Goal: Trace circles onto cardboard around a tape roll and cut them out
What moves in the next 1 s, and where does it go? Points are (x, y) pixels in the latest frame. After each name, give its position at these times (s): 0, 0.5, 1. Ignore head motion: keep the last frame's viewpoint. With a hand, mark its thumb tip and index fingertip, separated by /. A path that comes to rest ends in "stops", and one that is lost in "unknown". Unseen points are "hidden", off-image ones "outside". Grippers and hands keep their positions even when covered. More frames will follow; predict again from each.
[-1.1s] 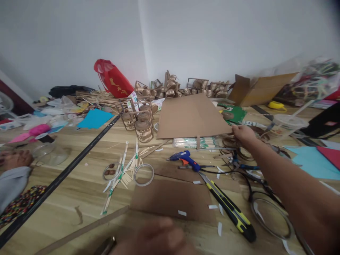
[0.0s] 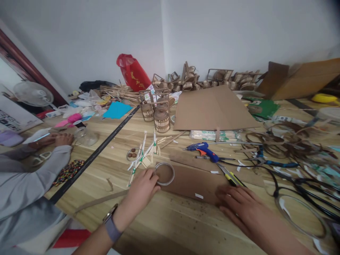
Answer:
roll of tape: (164, 174) (164, 176) (150, 165)
small rectangular cardboard piece: (193, 183) (194, 184) (195, 177)
left hand: (155, 186)/(158, 182) (157, 188)/(160, 187) (148, 177)/(146, 178)
right hand: (221, 205)/(214, 200) (220, 203)/(210, 177) (240, 192)/(224, 172)

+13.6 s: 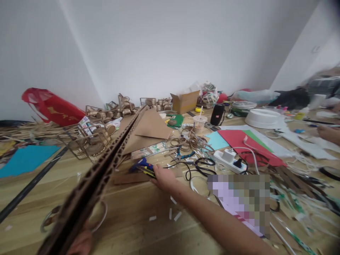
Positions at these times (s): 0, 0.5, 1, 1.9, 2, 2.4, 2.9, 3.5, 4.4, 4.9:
yellow and black utility knife: (151, 172) (173, 158) (197, 143) (177, 167) (178, 166) (182, 175) (145, 169) (140, 176) (140, 176) (146, 176)
flattened cardboard box with shipping labels: hidden hidden (150, 182) (147, 200) (148, 199) (148, 201) (150, 203) stops
right hand: (152, 179)/(153, 171) (154, 168)/(155, 161) (192, 149)/(197, 150) (170, 167)/(175, 167) (170, 165)/(175, 165) (173, 171)/(178, 173) (146, 173)/(145, 172) (138, 178)/(140, 174) (143, 177)/(143, 175) (151, 173)/(148, 174)

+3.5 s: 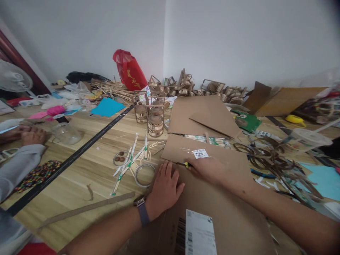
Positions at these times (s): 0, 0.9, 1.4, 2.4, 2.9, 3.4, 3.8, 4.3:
yellow and black utility knife: (191, 166) (190, 166) (197, 170) (232, 185) (245, 192) (267, 187) (200, 169) (191, 168)
right hand: (190, 168)/(190, 164) (194, 170)/(193, 166) (205, 171)/(199, 169) (244, 188)/(232, 186) (264, 197)/(238, 188) (266, 190)/(262, 188) (202, 172)/(201, 170) (193, 171)/(193, 167)

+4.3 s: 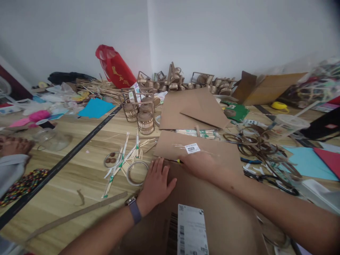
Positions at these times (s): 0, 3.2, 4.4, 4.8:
yellow and black utility knife: (182, 162) (186, 164) (209, 172) (231, 180)
right hand: (184, 165)/(185, 161) (186, 167)/(187, 164) (219, 171)/(209, 171) (248, 182)/(226, 176)

